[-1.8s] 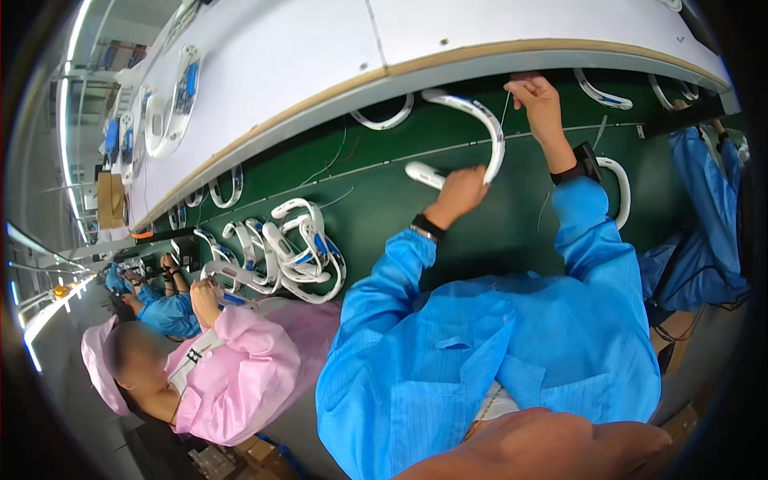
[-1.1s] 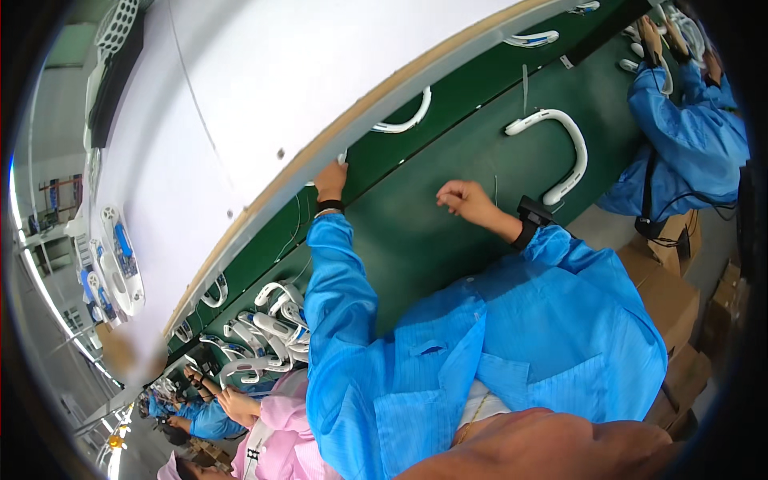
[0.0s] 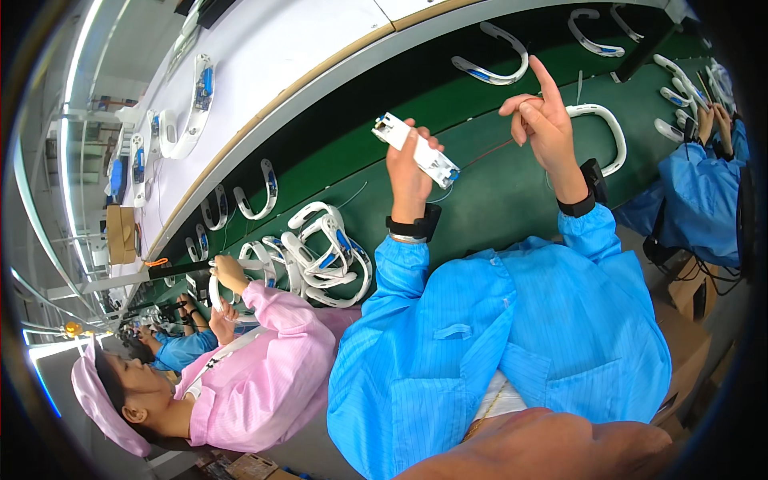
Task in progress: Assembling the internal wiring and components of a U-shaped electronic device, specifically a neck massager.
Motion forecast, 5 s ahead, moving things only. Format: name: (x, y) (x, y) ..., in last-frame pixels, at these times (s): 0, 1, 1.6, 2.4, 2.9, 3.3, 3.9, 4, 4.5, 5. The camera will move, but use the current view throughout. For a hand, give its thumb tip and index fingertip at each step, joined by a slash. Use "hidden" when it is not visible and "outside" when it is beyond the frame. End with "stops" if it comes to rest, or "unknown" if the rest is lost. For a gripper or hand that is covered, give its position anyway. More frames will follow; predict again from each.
white U-shaped neck massager shell with wires: (410, 145) (412, 149) (409, 148) (384, 161) (414, 171) (417, 176) (411, 172) stops
left hand: (412, 135)/(413, 127) (457, 156)/(441, 143) (454, 153)/(436, 139) (351, 146)/(373, 140) (378, 146)/(396, 147) (377, 153)/(393, 153) (380, 146)/(398, 146) (380, 147)/(399, 146) (381, 147)/(399, 146) (390, 154)/(410, 151)
right hand: (527, 106)/(531, 63) (467, 161)/(431, 118) (459, 162)/(433, 113) (474, 161)/(471, 161) (498, 120)/(494, 122) (511, 94)/(498, 95) (460, 178)/(465, 186) stops

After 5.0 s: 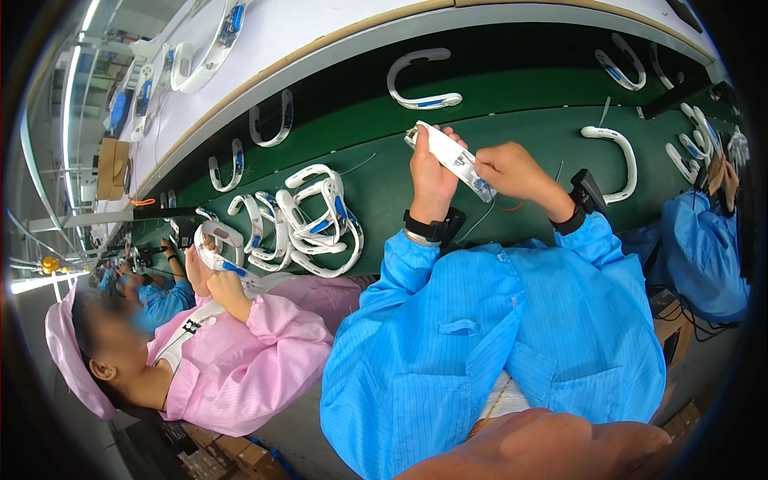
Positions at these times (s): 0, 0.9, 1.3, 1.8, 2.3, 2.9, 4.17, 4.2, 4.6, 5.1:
white U-shaped neck massager shell with wires: (446, 151) (455, 150) (449, 145) (454, 144) (447, 139) (451, 137) (448, 135) (450, 136) (465, 163) (478, 173)
left hand: (419, 129)/(439, 131) (419, 138)/(443, 132) (418, 137)/(441, 132) (414, 134)/(438, 128) (416, 130)/(437, 126) (430, 124)/(440, 120) (471, 137)/(460, 120) (477, 140)/(464, 121) (506, 163)/(500, 153) (512, 166)/(518, 159)
right hand: (481, 171)/(490, 177) (489, 145)/(490, 136) (483, 151)/(482, 144) (483, 145)/(485, 134) (476, 144)/(481, 138) (486, 150)/(483, 138) (491, 150)/(492, 147) (491, 150)/(492, 148) (497, 148)/(496, 135) (496, 144)/(488, 124)

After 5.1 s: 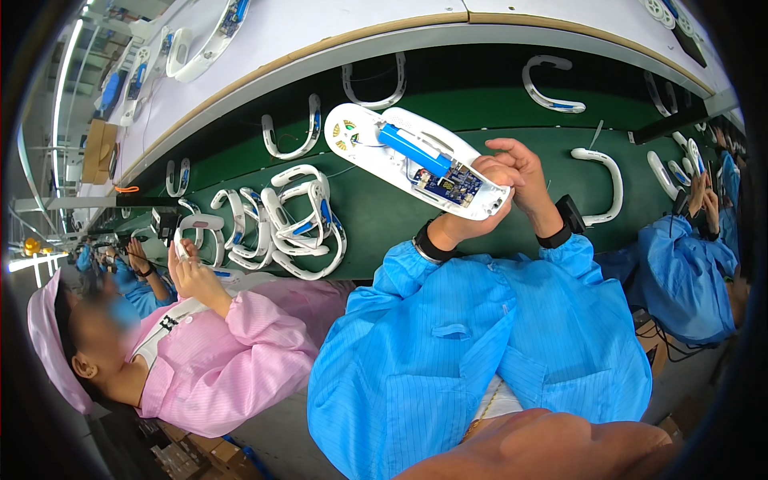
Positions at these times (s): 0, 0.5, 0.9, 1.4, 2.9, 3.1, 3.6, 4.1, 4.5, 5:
white U-shaped neck massager shell with wires: (474, 196) (459, 168) (450, 165) (448, 165) (503, 194) (515, 197) (480, 150) (482, 151) (542, 155) (542, 146)
left hand: (509, 193)/(516, 186) (501, 179)/(500, 167) (489, 174)/(480, 158) (479, 174)/(473, 158) (483, 216)/(489, 205) (482, 191)/(492, 182) (405, 124)/(417, 128) (405, 129)/(429, 130) (438, 126)/(468, 129) (442, 125)/(470, 127)
right hand: (494, 167)/(488, 147) (493, 179)/(499, 143) (498, 182)/(506, 137) (494, 179)/(482, 137) (503, 147)/(490, 105) (509, 116)/(503, 86) (491, 186)/(471, 185) (569, 171)/(565, 171) (507, 193)/(510, 199) (509, 193)/(512, 201)

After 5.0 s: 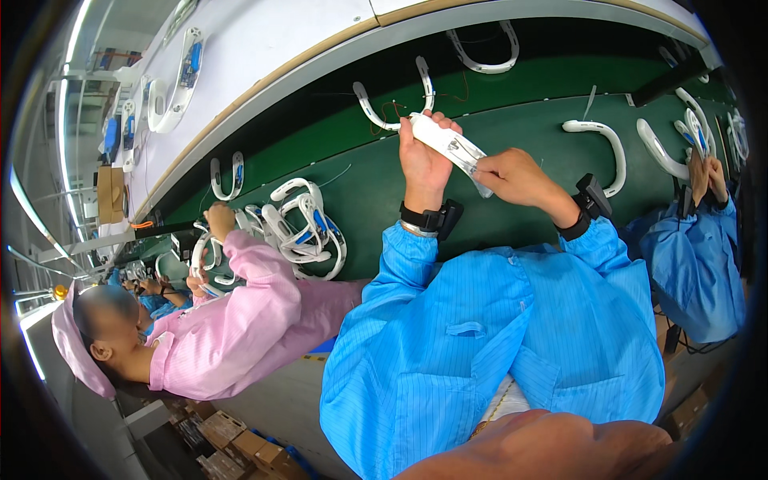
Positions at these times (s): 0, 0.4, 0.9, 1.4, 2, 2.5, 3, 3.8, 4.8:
white U-shaped neck massager shell with wires: (444, 140) (437, 128) (413, 128) (396, 132) (407, 117) (383, 98) (568, 63) stops
white U-shaped neck massager shell with wires: (394, 126) (394, 126) (394, 126) (394, 126) (394, 126) (394, 126) (493, 51) (359, 201) (413, 143)
white U-shaped neck massager shell with wires: (488, 68) (488, 68) (488, 68) (488, 68) (488, 68) hidden hidden (493, 195) (484, 216)
left hand: (402, 120)/(429, 117) (416, 121)/(438, 117) (460, 135)/(443, 116) (462, 137)/(445, 120) (469, 156)/(458, 135) (401, 126)/(396, 118) (486, 107)/(487, 106) (385, 202)/(364, 183) (405, 181)/(397, 170)
right hand: (480, 178)/(488, 186) (475, 173)/(482, 178) (485, 164)/(488, 147) (490, 170)/(485, 133) (435, 140)/(433, 121) (536, 71)/(541, 63) (566, 64)/(569, 57) (476, 227)/(471, 217) (503, 69)/(499, 70)

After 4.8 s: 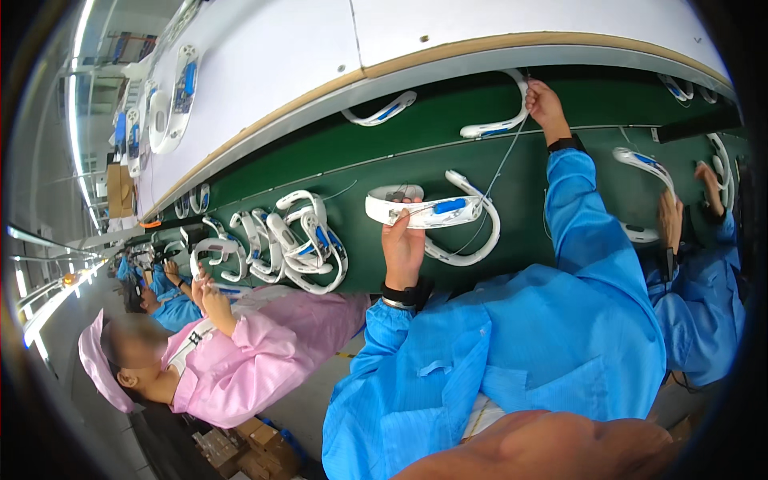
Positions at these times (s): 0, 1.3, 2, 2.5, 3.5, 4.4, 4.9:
white U-shaped neck massager shell with wires: (406, 214) (477, 177) (479, 182) (444, 210) (311, 476) (352, 372) (355, 396)
left hand: (405, 216)/(398, 203) (472, 198)/(465, 181) (466, 194)/(459, 178) (384, 169)/(429, 152) (337, 177)/(338, 164) (379, 178)/(412, 165) (411, 184)/(437, 166)
right hand: (523, 88)/(519, 88) (570, 100)/(567, 95) (592, 113)/(594, 102) (635, 148)/(627, 127) (513, 247)/(508, 231) (479, 263)/(480, 246) (479, 237)/(481, 232)

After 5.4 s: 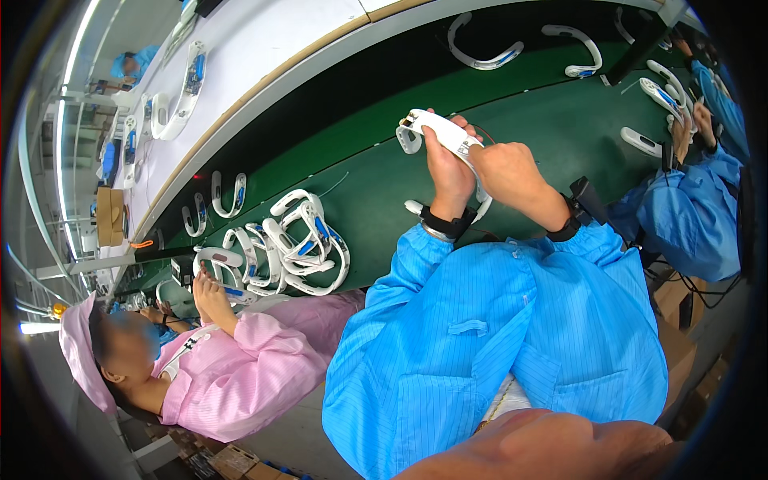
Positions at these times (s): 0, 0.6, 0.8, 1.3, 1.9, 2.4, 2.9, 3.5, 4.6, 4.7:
left hand: (422, 131)/(439, 114) (481, 144)/(444, 116) (477, 147)/(445, 119) (482, 147)/(449, 117) (477, 146)/(430, 113) (467, 145)/(431, 110) (481, 149)/(442, 108) (486, 149)/(454, 114) (449, 144)/(447, 116) (441, 142)/(439, 116)
right hand: (485, 168)/(486, 164) (484, 164)/(484, 153) (482, 166)/(486, 150) (487, 164)/(485, 162) (502, 169)/(504, 171) (501, 180)/(505, 180) (495, 178)/(500, 179) (488, 172)/(487, 168) (465, 82)/(467, 77) (474, 92)/(476, 85)

